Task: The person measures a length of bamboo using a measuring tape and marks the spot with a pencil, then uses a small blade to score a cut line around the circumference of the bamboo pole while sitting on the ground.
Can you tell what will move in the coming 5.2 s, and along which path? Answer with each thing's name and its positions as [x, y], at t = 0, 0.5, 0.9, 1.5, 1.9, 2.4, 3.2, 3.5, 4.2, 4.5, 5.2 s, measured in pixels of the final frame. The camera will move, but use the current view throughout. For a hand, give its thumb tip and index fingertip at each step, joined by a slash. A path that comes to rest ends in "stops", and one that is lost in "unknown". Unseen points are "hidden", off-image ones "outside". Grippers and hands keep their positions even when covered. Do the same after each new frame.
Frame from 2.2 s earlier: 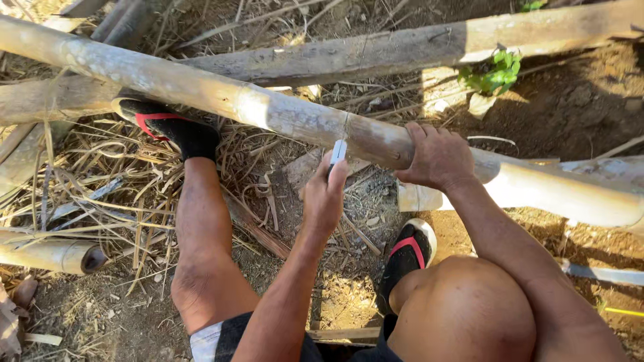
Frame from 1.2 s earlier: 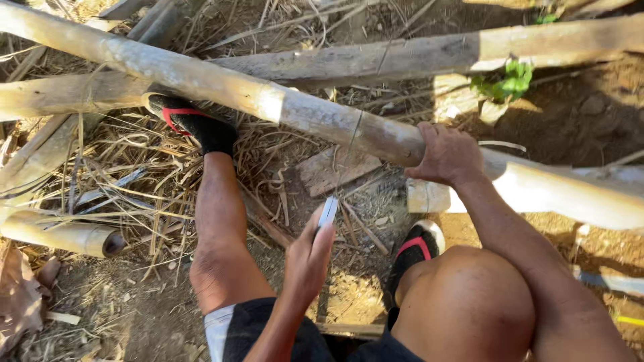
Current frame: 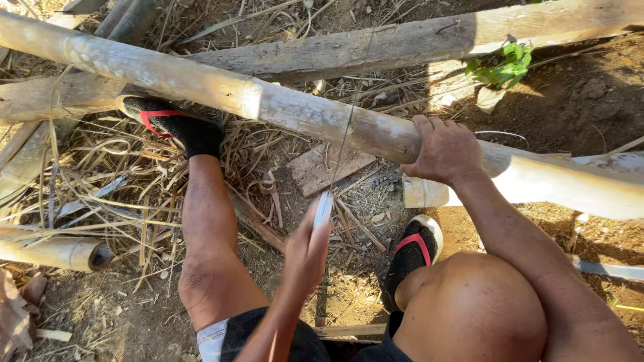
hand saw with white handle: [325, 201] [299, 281] [334, 165] [343, 135] [288, 313] [344, 137] [340, 138] [338, 146] [329, 174] [336, 171] [348, 126]
left hand: [318, 234]/[312, 215] [295, 300]/[293, 274] [333, 187]/[336, 183] [342, 146]/[342, 135] [286, 322]/[280, 292] [342, 155]/[336, 148] [341, 154]/[341, 147] [339, 160]/[339, 146] [324, 201]/[330, 202] [337, 194]/[332, 179] [345, 148]/[349, 149]

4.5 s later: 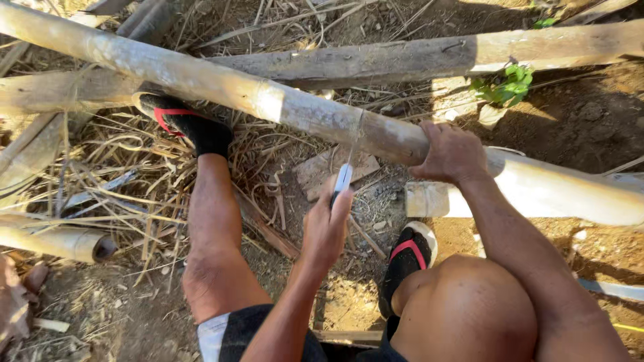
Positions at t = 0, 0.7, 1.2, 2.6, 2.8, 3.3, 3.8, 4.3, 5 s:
hand saw with white handle: [344, 173] [357, 131] [319, 243] [291, 314] [339, 186] [295, 300] [349, 149] [323, 205] [318, 249]
left hand: [346, 194]/[340, 181] [354, 151]/[357, 154] [317, 257]/[309, 233] [293, 319]/[288, 285] [336, 215]/[328, 193] [293, 317]/[293, 288] [345, 169]/[340, 159] [317, 225]/[313, 210] [315, 265]/[310, 239]

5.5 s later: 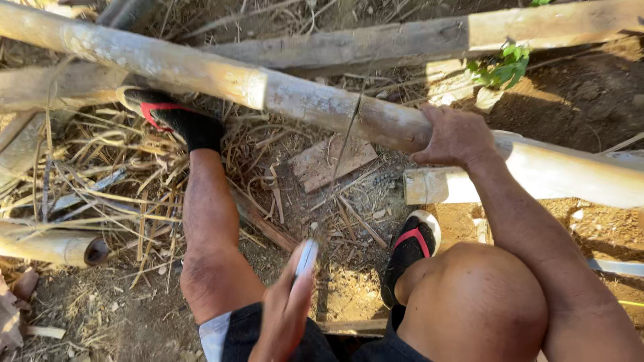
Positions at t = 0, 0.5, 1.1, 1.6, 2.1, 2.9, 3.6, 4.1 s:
hand saw with white handle: [308, 250] [352, 102] [343, 143] [330, 190] [309, 266] [314, 264] [332, 188] [345, 134]
left hand: [303, 274]/[298, 246] [351, 121]/[354, 122] [337, 160]/[335, 152] [325, 206]/[326, 197] [306, 281]/[303, 258] [311, 282]/[305, 255] [329, 207]/[325, 191] [344, 146]/[351, 158]

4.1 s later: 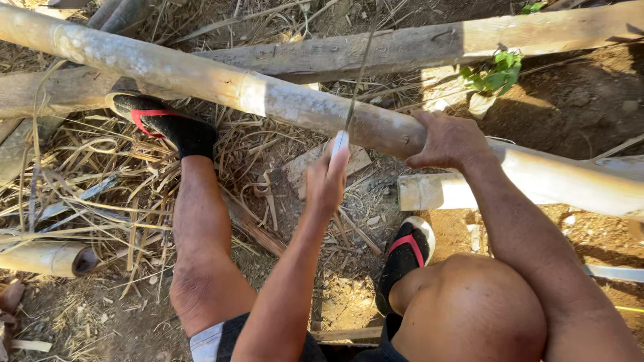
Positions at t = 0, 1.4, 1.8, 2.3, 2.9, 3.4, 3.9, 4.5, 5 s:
hand saw with white handle: [341, 140] [346, 131] [281, 316] [332, 181] [349, 115] [300, 267] [319, 231] [345, 139] [326, 188]
left hand: [340, 152]/[347, 164] [345, 149]/[342, 137] [281, 323]/[279, 293] [331, 206]/[323, 187] [351, 130]/[351, 132] [301, 281]/[297, 258] [315, 255]/[308, 232] [343, 165]/[335, 149] [328, 209]/[318, 190]

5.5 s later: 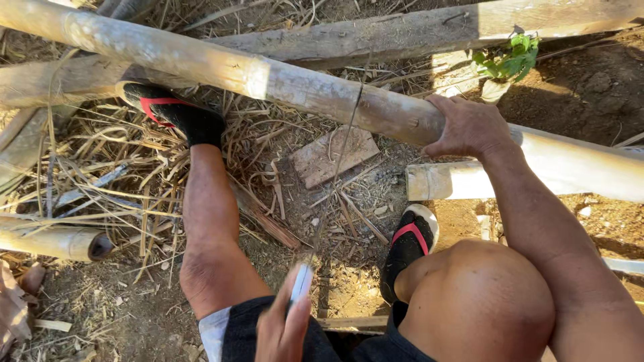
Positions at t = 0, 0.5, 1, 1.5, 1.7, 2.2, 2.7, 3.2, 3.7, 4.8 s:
hand saw with white handle: [303, 277] [353, 114] [351, 126] [305, 253] [302, 292] [336, 160] [335, 176] [312, 256] [354, 108] [307, 275]
left hand: [302, 290]/[299, 261] [353, 132]/[351, 118] [351, 138]/[348, 124] [304, 283]/[302, 256] [303, 300]/[298, 270] [333, 183]/[329, 168] [334, 199]/[327, 181] [307, 276]/[302, 249] [353, 120]/[354, 113] [306, 285]/[299, 255]
right hand: [428, 158]/[431, 100] [431, 157]/[436, 99] [392, 159]/[407, 91] [388, 148]/[401, 92] [391, 146]/[404, 90] [388, 151]/[399, 95] [391, 148]/[402, 93] [392, 145]/[401, 94] [395, 145]/[403, 88] [388, 143]/[401, 88]

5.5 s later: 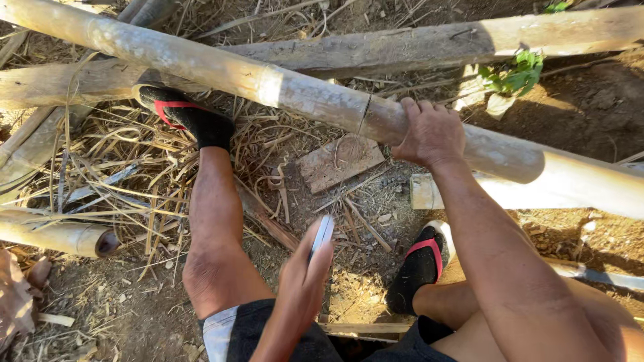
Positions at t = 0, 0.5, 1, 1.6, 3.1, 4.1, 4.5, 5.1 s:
hand saw with white handle: [325, 227] [357, 106] [298, 264] [306, 272] [354, 125] [353, 120] [292, 301] [320, 233]
left hand: [324, 250]/[316, 224] [361, 122]/[361, 120] [302, 271]/[299, 248] [301, 283]/[297, 254] [353, 140]/[353, 125] [351, 135]/[350, 126] [294, 310]/[289, 280] [316, 255]/[310, 230]

